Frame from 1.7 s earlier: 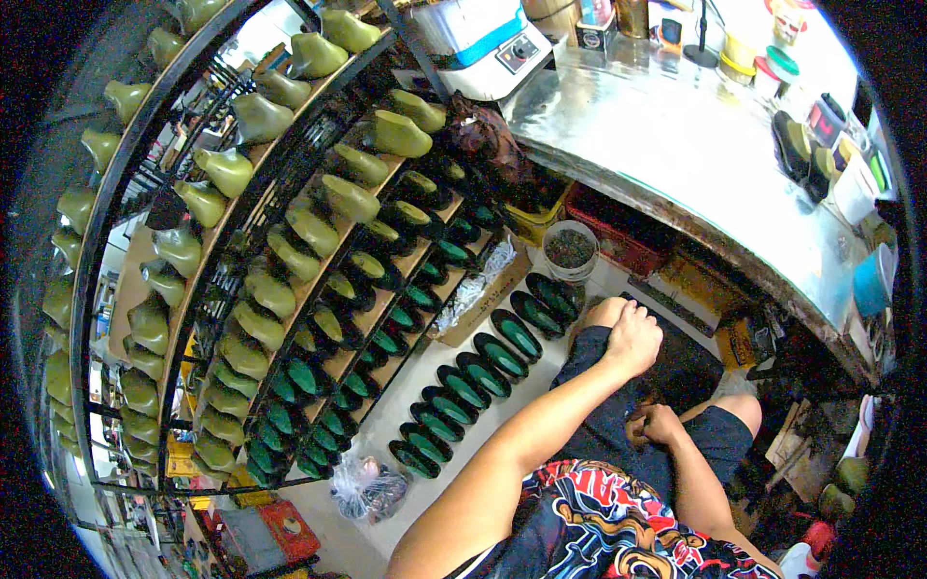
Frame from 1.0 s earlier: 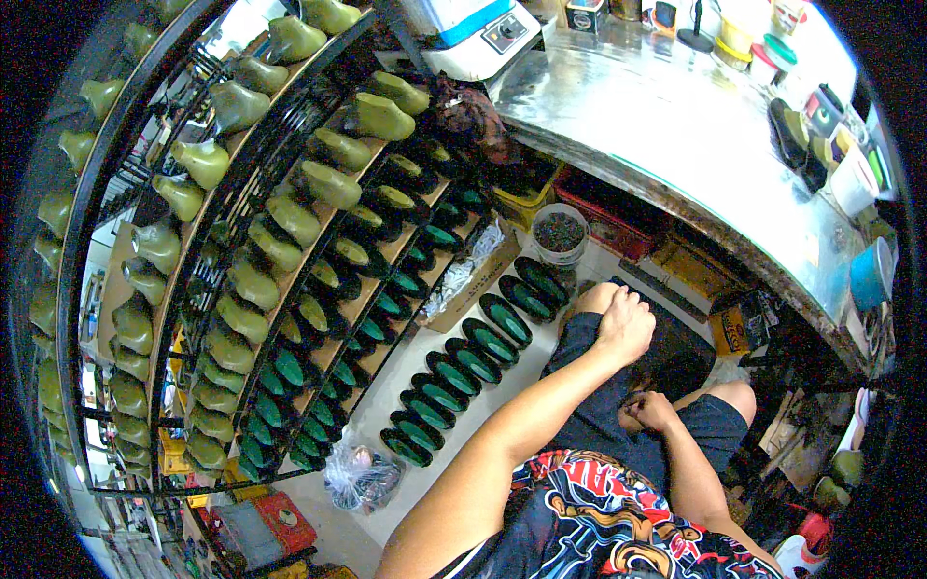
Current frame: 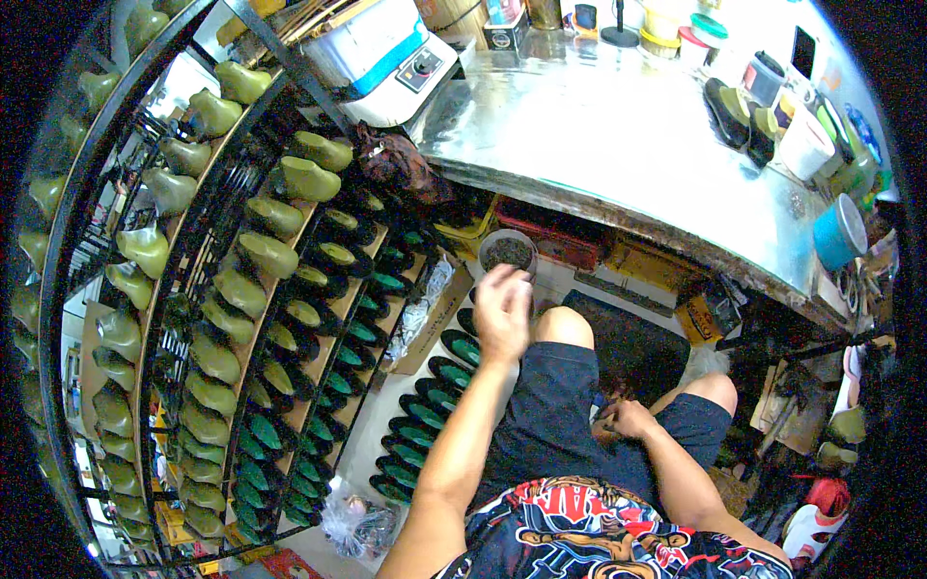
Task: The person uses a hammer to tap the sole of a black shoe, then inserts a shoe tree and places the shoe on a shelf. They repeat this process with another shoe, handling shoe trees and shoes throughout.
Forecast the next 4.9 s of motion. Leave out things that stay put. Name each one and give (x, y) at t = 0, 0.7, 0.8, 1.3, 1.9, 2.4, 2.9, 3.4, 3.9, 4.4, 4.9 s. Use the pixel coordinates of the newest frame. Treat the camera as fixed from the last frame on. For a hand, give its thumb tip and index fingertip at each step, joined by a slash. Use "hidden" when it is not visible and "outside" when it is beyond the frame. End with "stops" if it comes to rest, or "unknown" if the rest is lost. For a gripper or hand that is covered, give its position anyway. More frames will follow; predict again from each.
black flat shoe 1: (369, 203) (368, 203) (366, 202) (458, 288) (569, 297) (576, 303) (584, 311) (556, 302) (580, 309) (677, 163) (669, 161)
olive green shoe last 1: (366, 198) (365, 208) (363, 208) (427, 297) (540, 318) (548, 325) (554, 332) (531, 330) (543, 337) (438, 342) (389, 221)
left hand: (523, 284)/(523, 275) (385, 197)/(377, 214) (380, 195)/(373, 213) (434, 326)/(442, 320) (540, 336)/(533, 319) (537, 313)/(546, 326) (539, 310)/(546, 315) (510, 319)/(526, 316) (523, 311)/(535, 309) (419, 361)/(418, 334) (379, 207)/(372, 210)
right hand: (602, 423)/(601, 416) (696, 391)/(700, 388) (697, 390)/(699, 389) (631, 386)/(631, 371) (554, 349)/(596, 299) (558, 354)/(599, 299) (558, 360)/(606, 303) (529, 361)/(583, 307) (553, 358)/(602, 309) (715, 179)/(700, 182) (701, 179)/(698, 173)

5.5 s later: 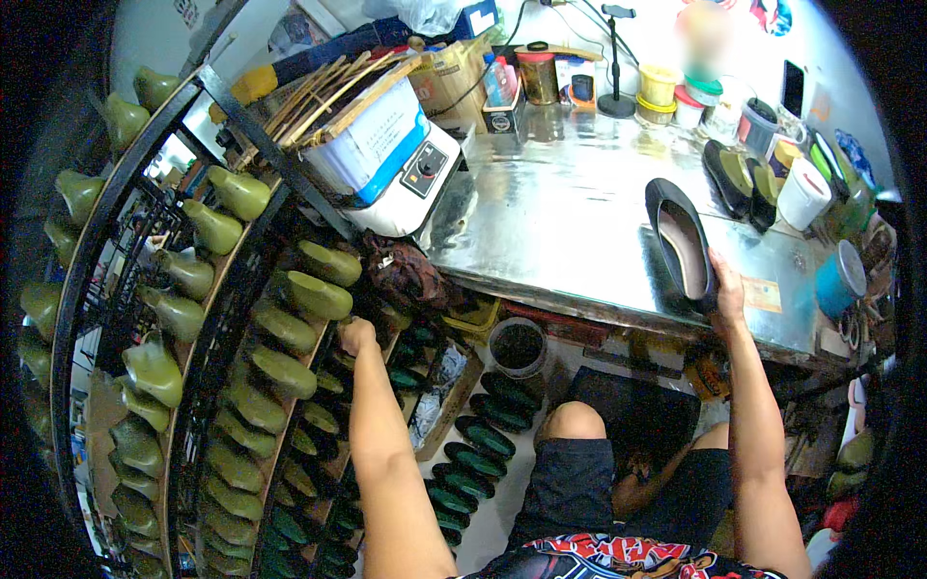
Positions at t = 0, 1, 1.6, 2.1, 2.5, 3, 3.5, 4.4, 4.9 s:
black flat shoe 1: (681, 246) (667, 253) (667, 253) (667, 253) (667, 253) (667, 253) (667, 253) (738, 326) (700, 301)
black flat shoe 2: (352, 321) (600, 397) (573, 393) (583, 398) (606, 372) (737, 388) (753, 415) (726, 411) (733, 313)
olive green shoe last 2: (346, 327) (573, 429) (553, 422) (557, 432) (580, 451) (397, 363) (374, 321) (371, 341) (371, 341)
left hand: (356, 314)/(342, 325) (572, 437)/(566, 424) (537, 413)/(545, 411) (540, 409)/(550, 405) (552, 433)/(558, 436) (391, 356)/(380, 348) (375, 305)/(354, 304) (722, 424)/(720, 402) (667, 458)/(657, 417)
right hand: (716, 254)/(703, 247) (586, 444)/(616, 398) (564, 445)/(593, 392) (567, 450)/(601, 400) (605, 416)/(633, 376) (770, 409)/(744, 396) (774, 442)/(756, 419) (756, 373)/(716, 363) (706, 385)/(673, 357)

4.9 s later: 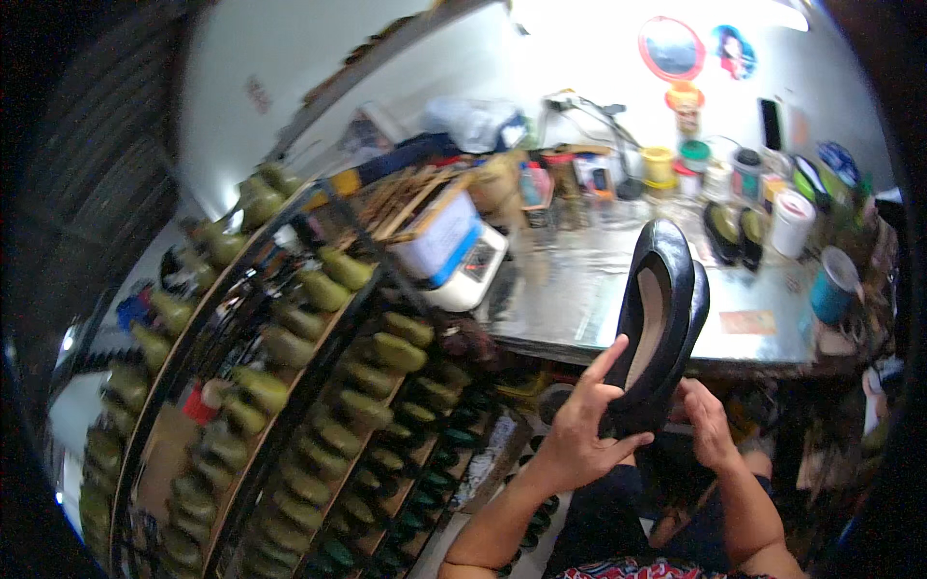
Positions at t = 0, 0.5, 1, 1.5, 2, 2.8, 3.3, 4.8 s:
black flat shoe 1: (652, 318) (162, 213) (155, 259) (150, 269) (153, 262) stops
black flat shoe 2: (690, 326) (194, 221) (171, 267) stops
black flat shoe 3: (422, 418) (422, 418) (422, 418) (422, 418) (422, 418) (422, 415) (451, 425) (618, 427)
olive green shoe last 3: (417, 413) (417, 413) (417, 413) (417, 413) (417, 413) (417, 411) (428, 434) (601, 447)
left hand: (650, 435)/(626, 393) (210, 257)/(153, 246) (171, 241)/(132, 254) (147, 270)/(121, 268) (459, 467)/(456, 456) (442, 415)/(415, 420) (442, 446)/(444, 444) (587, 438)/(598, 442)
right hand: (688, 389)/(666, 377) (685, 501)/(688, 497) (684, 494)/(687, 489) (685, 493)/(687, 487) (689, 493)/(689, 488) (695, 478)/(692, 472) (683, 481)/(678, 475) (611, 466)/(626, 429)

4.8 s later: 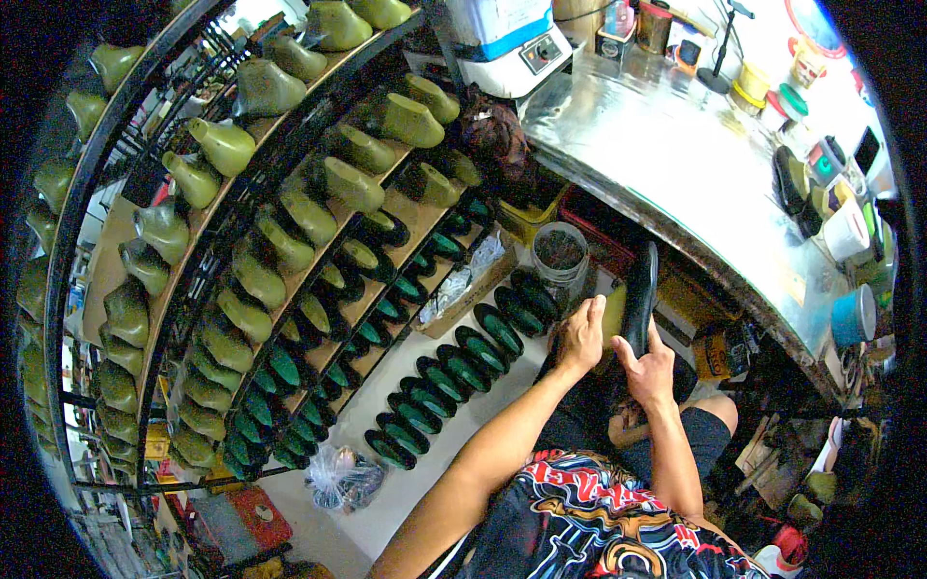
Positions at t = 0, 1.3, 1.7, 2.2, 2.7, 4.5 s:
black flat shoe 3: (640, 301) (773, 236) stops
black flat shoe 4: (382, 227) (382, 227) (382, 227) (389, 215) (592, 283) (715, 297)
olive green shoe last 3: (614, 314) (550, 303) (423, 214) (416, 205) stops
olive green shoe last 4: (377, 221) (377, 221) (376, 222) (375, 222) (554, 319) (557, 352)
left hand: (597, 296)/(600, 305) (521, 315)/(520, 290) (417, 202)/(407, 199) (381, 212)/(368, 228) (553, 361)/(541, 332) (517, 340)/(531, 348)
right hand: (616, 341)/(642, 306) (794, 254)/(775, 258) (824, 288)/(823, 278) (748, 372)/(751, 360) (577, 356)/(595, 317) (706, 321)/(716, 309)

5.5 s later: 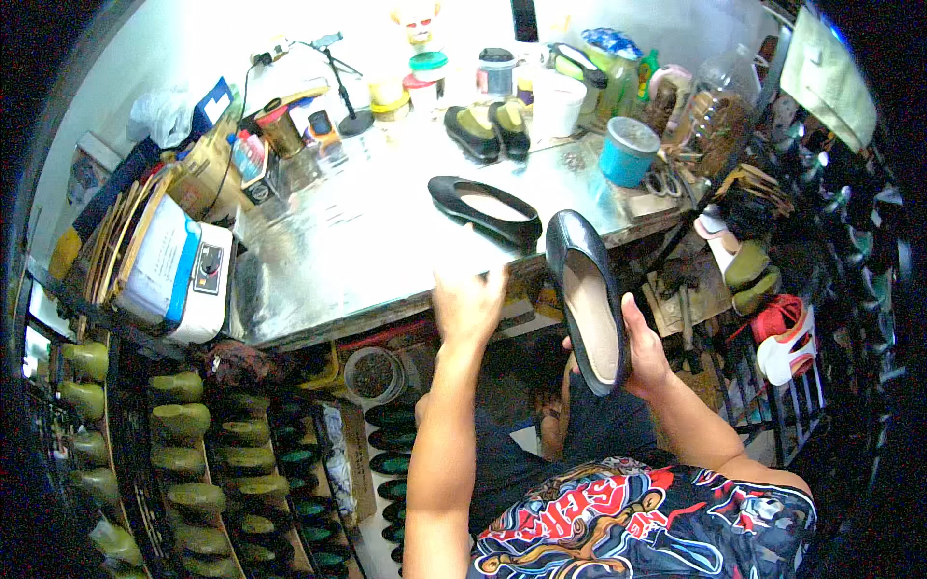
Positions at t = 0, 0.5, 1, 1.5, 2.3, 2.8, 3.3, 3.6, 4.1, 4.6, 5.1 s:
black flat shoe 3: (485, 211) (557, 233) (440, 311) hidden hidden hidden hidden hidden hidden hidden hidden
black flat shoe 4: (587, 301) (593, 309) (496, 297) hidden hidden hidden hidden hidden hidden hidden hidden
black flat shoe 5: (264, 528) (264, 528) (264, 528) (264, 528) (264, 528) (264, 528) (264, 528) (264, 528) (264, 528) (269, 519) (345, 482)
olive green shoe last 5: (258, 524) (258, 524) (258, 524) (258, 524) (258, 524) (258, 524) (258, 524) (258, 524) (258, 524) (259, 521) (332, 512)
left hand: (506, 266)/(476, 247) (587, 317)/(566, 305) (504, 439)/(438, 407) unknown
right hand: (629, 293)/(574, 312) (622, 289)/(570, 303) (520, 364)/(496, 320) (518, 390)/(511, 371) (503, 420)/(494, 401) (501, 426)/(490, 411) (496, 444)/(483, 430) (496, 444)/(483, 429) (499, 440)/(487, 428) (506, 422)/(498, 409) (468, 460)/(445, 450)

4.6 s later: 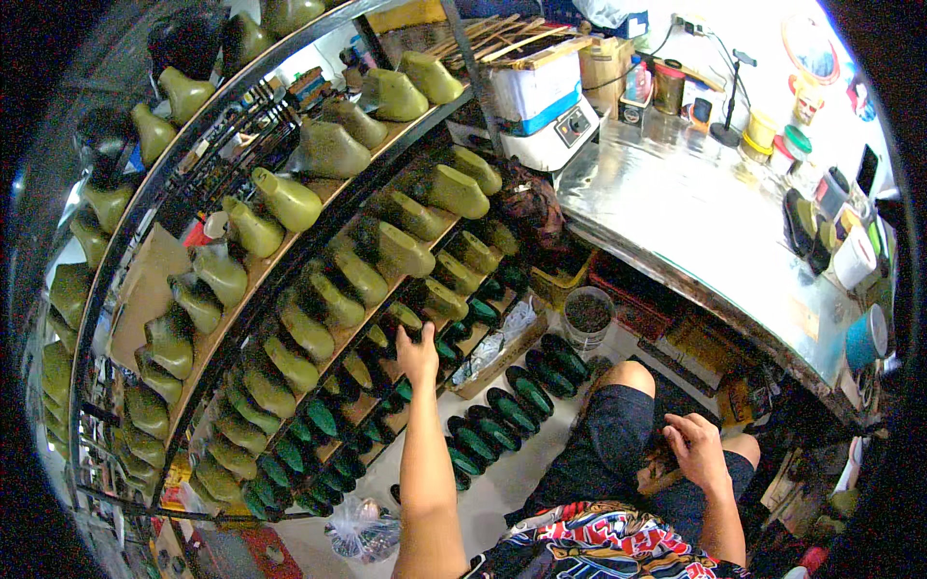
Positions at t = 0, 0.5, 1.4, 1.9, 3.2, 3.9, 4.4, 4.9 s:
black flat shoe 5: (408, 321) (530, 355) (658, 351) (678, 354) (778, 283) stops
black flat shoe 6: (381, 342) (381, 342) (381, 342) (381, 342) (391, 352) (649, 371) (655, 381) (685, 343)
olive green shoe last 5: (404, 314) (497, 364) (635, 367) (641, 386) (412, 318) stops
olive green shoe last 6: (377, 334) (377, 334) (377, 334) (377, 334) (369, 351) (626, 390) (633, 400) (634, 413)
left hand: (431, 322)/(398, 326) (506, 389)/(511, 388) (622, 372)/(620, 377) (624, 370)/(624, 373) (368, 342)/(377, 355) (617, 393)/(618, 391) (616, 386)/(621, 394) (619, 397)/(619, 390)
right hand: (668, 432)/(671, 417) (620, 430)/(616, 407) (636, 397)/(672, 358) (663, 385)/(693, 364) (789, 391)/(789, 376) (631, 416)/(675, 371) (632, 427)/(665, 379) (681, 372)/(692, 360)

